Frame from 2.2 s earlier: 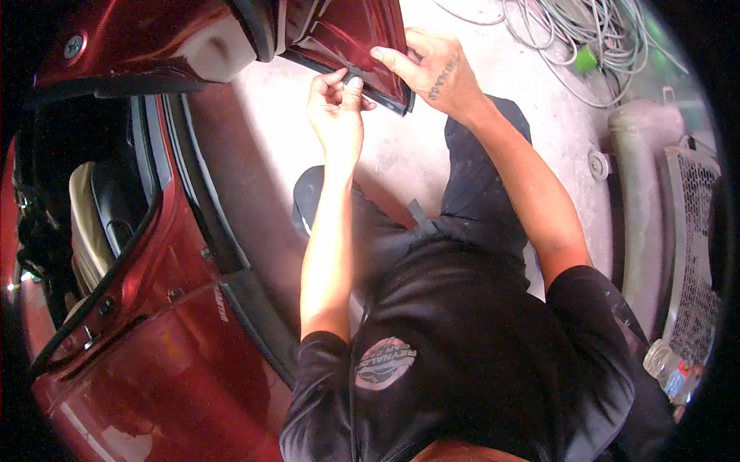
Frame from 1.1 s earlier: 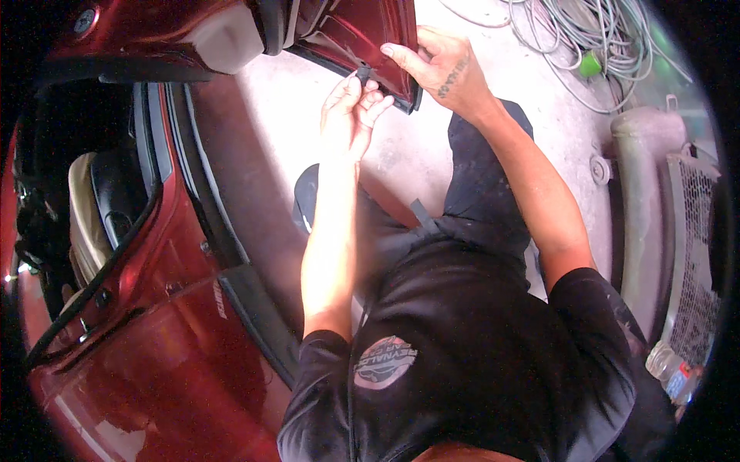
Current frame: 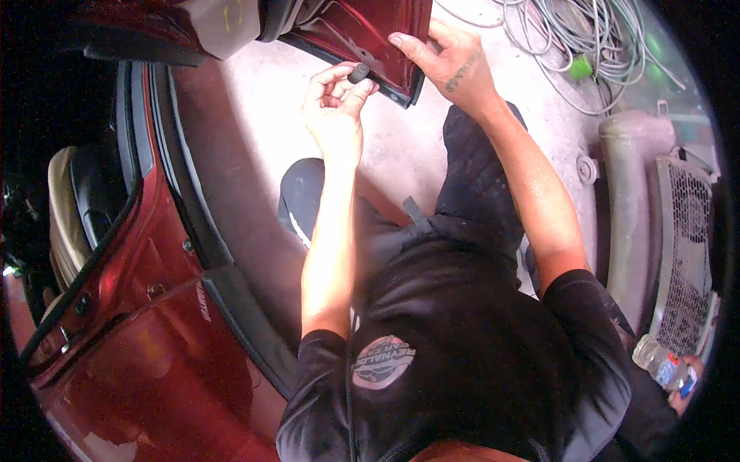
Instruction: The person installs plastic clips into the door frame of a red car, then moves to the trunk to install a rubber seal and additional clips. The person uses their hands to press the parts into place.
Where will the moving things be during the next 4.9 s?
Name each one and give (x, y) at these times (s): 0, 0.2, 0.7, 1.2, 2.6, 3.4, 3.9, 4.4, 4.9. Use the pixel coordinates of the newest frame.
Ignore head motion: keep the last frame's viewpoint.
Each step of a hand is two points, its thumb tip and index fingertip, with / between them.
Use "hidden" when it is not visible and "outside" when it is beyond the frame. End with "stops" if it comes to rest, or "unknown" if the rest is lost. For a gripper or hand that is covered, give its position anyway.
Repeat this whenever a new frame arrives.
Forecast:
black rubber bump stop: (358, 74) (359, 77) (328, 83) (331, 88) (359, 64) stops
red car door: (249, 23) (249, 23) (248, 21) (247, 20) (251, 9) (239, 10) stops
left hand: (370, 83)/(350, 70) (371, 86)/(349, 73) (345, 92)/(322, 75) (327, 105)/(332, 81) (374, 72)/(359, 57) (361, 65)/(354, 57) (363, 67)/(351, 59) (360, 65)/(355, 58) (365, 73)/(353, 60)
right hand: (393, 44)/(431, 50) (393, 44)/(429, 50) (393, 41)/(402, 36) (393, 41)/(399, 37) (393, 44)/(418, 48) (391, 48)/(405, 48) (390, 47)/(422, 52) (389, 47)/(410, 49) (392, 47)/(419, 48)

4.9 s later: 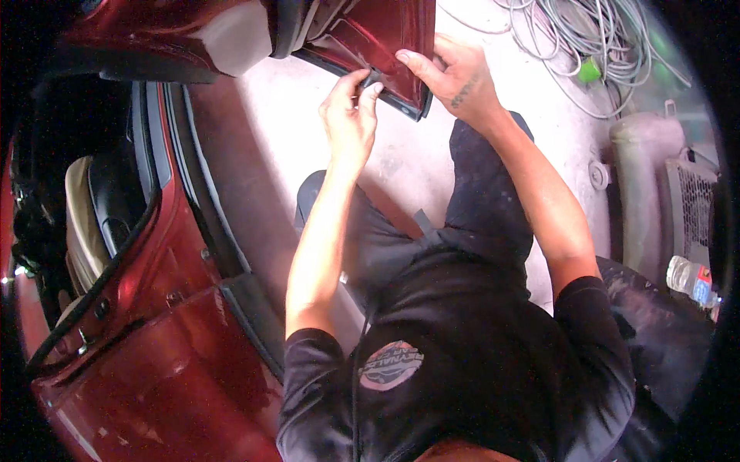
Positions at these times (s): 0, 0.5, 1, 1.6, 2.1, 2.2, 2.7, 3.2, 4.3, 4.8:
black rubber bump stop: (371, 79) (368, 75) (405, 54) (405, 52) (369, 103) (361, 108) (378, 100) (415, 49) (444, 19) (440, 18)
red car door: (254, 32) (273, 32) (275, 14) (215, 3) (215, 3) (215, 3) (215, 3) outside outside outside
left hand: (377, 88)/(365, 75) (364, 79)/(368, 72) (401, 57)/(411, 51) (395, 56)/(405, 47) (345, 98)/(367, 90) (340, 105)/(368, 97) (362, 91)/(383, 92) (401, 50)/(416, 62) (432, 33)/(434, 40) (434, 21)/(440, 22)
right hand: (402, 64)/(428, 63) (420, 51)/(430, 47) (459, 15)/(463, 8) (436, 45)/(454, 35) (369, 114)/(374, 94) (363, 119)/(366, 99) (381, 110)/(381, 91) (419, 58)/(424, 43) (445, 26)/(454, 20) (442, 28)/(449, 22)

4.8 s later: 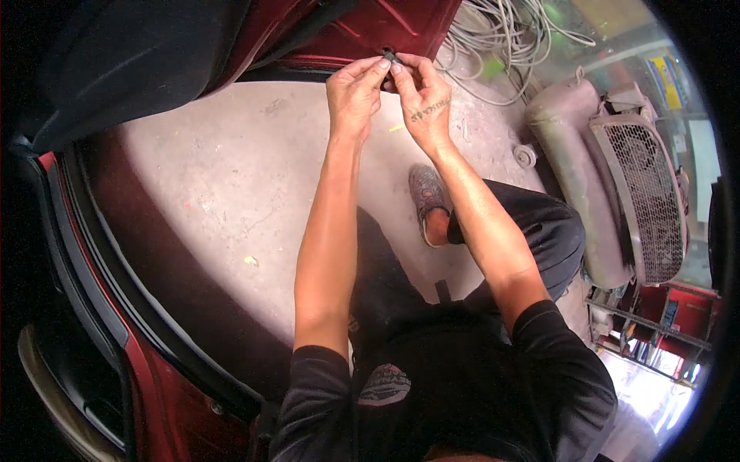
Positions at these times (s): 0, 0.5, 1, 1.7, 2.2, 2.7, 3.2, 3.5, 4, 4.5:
black rubber bump stop: (390, 58) (394, 57) (398, 56) (390, 13) (373, 9) (378, 3) (391, 3) stops
red car door: (208, 46) (208, 46) (204, 44) (210, 5) outside outside outside outside outside outside
left hand: (385, 63)/(388, 61) (382, 62)/(385, 59) (368, 65)/(371, 76) (353, 19)/(354, 40) (334, 14)/(338, 33) (346, 13)/(349, 29) (362, 16)/(364, 26) stops
right hand: (396, 70)/(399, 60) (397, 68)/(403, 59) (403, 64)/(398, 60) (402, 16)/(392, 12) (378, 16)/(373, 7) (378, 12)/(386, 4) (387, 10)/(398, 7) (391, 10)/(403, 7) (395, 9)/(403, 5) (394, 13)/(403, 1)

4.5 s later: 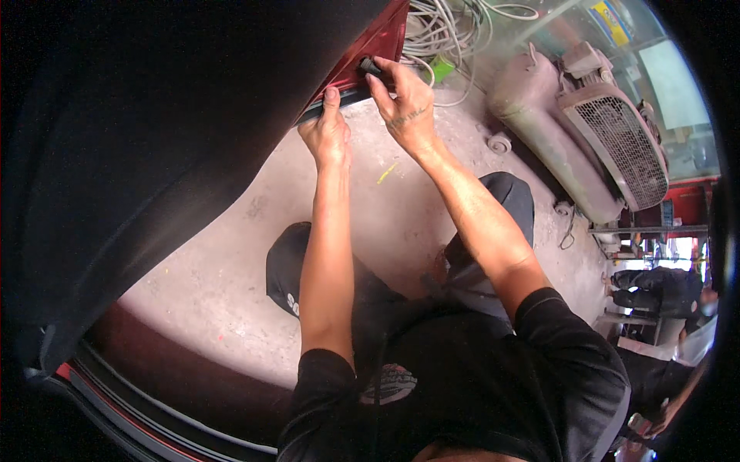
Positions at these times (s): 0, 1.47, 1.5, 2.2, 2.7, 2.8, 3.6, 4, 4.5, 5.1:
red car door: (168, 110) (169, 116) (169, 116) (175, 120) (175, 125) stops
left hand: (333, 87)/(333, 94) (336, 84)/(335, 90) (336, 84)/(335, 89) (334, 86)/(331, 88) (337, 84)/(328, 81) (338, 83)/(332, 81) (335, 82)/(332, 84) (336, 83)/(335, 84) (336, 83)/(336, 86) (341, 83)/(331, 77)
right hand: (371, 79)/(379, 61) (373, 73)/(378, 61) (373, 73)/(379, 60) (379, 77)/(379, 59) (374, 68)/(387, 64) (374, 62)/(385, 65) (374, 73)/(379, 60) (374, 56)/(374, 66) (367, 68)/(380, 69) (375, 57)/(373, 74)

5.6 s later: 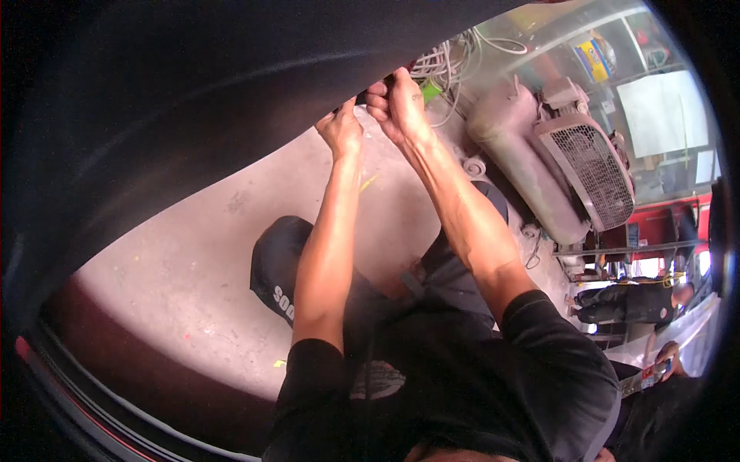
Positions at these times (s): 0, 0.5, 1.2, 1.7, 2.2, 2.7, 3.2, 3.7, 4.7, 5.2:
red car door: (191, 92) (188, 89) (189, 84) (191, 83) (188, 85) (192, 75) (190, 75) (179, 79) stops
left hand: (349, 86)/(340, 80) (344, 83)/(339, 83) (345, 88)/(338, 86) (343, 85)/(337, 84) (340, 86)/(344, 94) (332, 90)/(339, 108) (330, 90)/(336, 107) (328, 89)/(336, 104) (328, 91)/(335, 97) (335, 98)/(336, 106)
right hand: (390, 66)/(378, 85) (391, 61)/(377, 80) (380, 66)/(392, 80) (390, 62)/(383, 83) (385, 64)/(382, 85) (380, 66)/(387, 81) (382, 65)/(391, 83) (375, 67)/(386, 82) (384, 63)/(372, 86) (381, 63)/(372, 87)

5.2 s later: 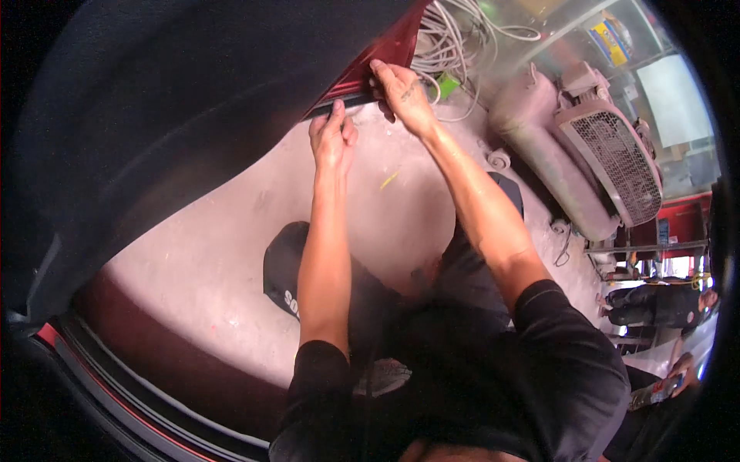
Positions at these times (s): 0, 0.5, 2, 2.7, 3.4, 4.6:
red car door: (185, 104) (226, 34) hidden hidden hidden hidden
left hand: (338, 102)/(341, 109) (357, 140)/(365, 132) unknown
right hand: (377, 63)/(373, 87) (379, 180)/(369, 157) outside outside outside outside

